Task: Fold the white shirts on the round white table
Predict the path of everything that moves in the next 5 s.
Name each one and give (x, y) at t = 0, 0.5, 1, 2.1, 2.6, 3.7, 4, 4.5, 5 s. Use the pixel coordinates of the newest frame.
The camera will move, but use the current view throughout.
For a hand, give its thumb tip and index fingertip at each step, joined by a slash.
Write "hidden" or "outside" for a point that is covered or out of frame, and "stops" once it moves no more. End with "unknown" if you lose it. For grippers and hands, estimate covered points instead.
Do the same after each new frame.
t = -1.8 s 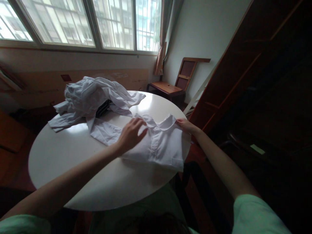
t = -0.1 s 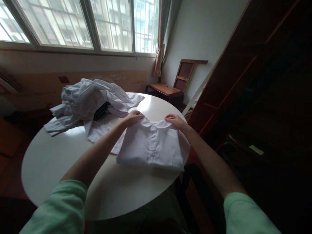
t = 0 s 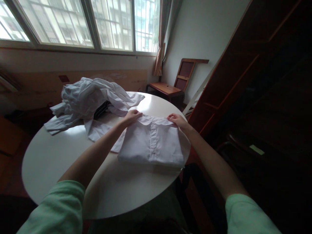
left hand: (143, 114)/(141, 117) (147, 123)/(148, 116) (179, 169)/(182, 158) (133, 123)/(133, 117) (134, 124)/(138, 123) (141, 127)/(142, 122) (142, 127)/(143, 122) (141, 127)/(143, 122) (160, 165)/(163, 144)
right hand: (165, 118)/(167, 119) (160, 127)/(158, 119) (172, 124)/(174, 128) (154, 124)/(154, 123) (140, 115)/(137, 113) (161, 125)/(161, 120) (160, 137)/(159, 128) (145, 167)/(142, 148) (160, 165)/(159, 144)

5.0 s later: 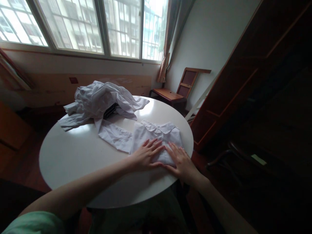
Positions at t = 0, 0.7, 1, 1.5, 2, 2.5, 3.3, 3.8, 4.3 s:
white collared shirt: (157, 142) (166, 119) (169, 113) (170, 112) stops
white long-sleeved shirt: (102, 99) (102, 99) (102, 99) (102, 99) (102, 99) (102, 99) (102, 100) (114, 110) (120, 113)
left hand: (164, 164)/(167, 146) (131, 140)/(132, 131) (131, 139)/(133, 132) (131, 139)/(133, 132) (131, 139)/(132, 132) (130, 138)/(130, 127) (90, 112)/(91, 113) (135, 124)/(133, 125) (126, 120)/(128, 120)
right hand: (163, 165)/(163, 146) (170, 130)/(171, 122) (153, 126)/(154, 119) (155, 118)/(153, 119) (153, 113)/(152, 114) (152, 114)/(150, 113) (152, 115)/(149, 115) (149, 112)/(147, 115) (131, 121)/(131, 124)

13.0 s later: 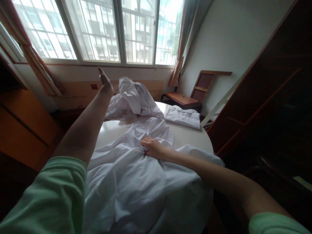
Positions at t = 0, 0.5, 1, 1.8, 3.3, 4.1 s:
white long-sleeved shirt: (144, 172) (141, 179) (139, 174) (154, 159) (160, 145) (166, 150)
right hand: (145, 150)/(142, 149) (147, 166)/(142, 155) (174, 149)/(176, 151) (217, 106)/(219, 105) (203, 142)/(206, 146) (210, 152)/(205, 150)

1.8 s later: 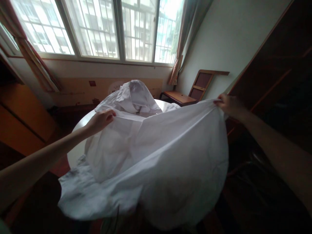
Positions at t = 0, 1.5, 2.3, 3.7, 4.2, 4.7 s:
white long-sleeved shirt: (154, 153) (159, 139) (165, 145) (162, 128) (171, 132) (168, 135)
right hand: (214, 103)/(215, 102) (200, 135)/(203, 139) (206, 145)/(202, 144) (177, 136)/(179, 122) unknown

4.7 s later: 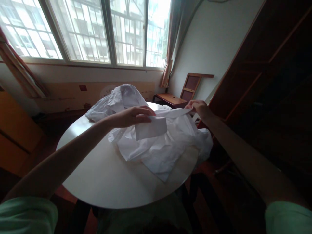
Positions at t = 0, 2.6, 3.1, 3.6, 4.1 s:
white long-sleeved shirt: (158, 136) (138, 145) (143, 147) (147, 152) (145, 131)
left hand: (150, 120)/(150, 120) (110, 135)/(109, 142) (112, 141)/(114, 138) (108, 154)/(111, 153) unknown
right hand: (187, 103)/(189, 107) (165, 114)/(167, 107) (183, 136)/(183, 135) (200, 122)/(198, 122) (212, 114)/(212, 114)

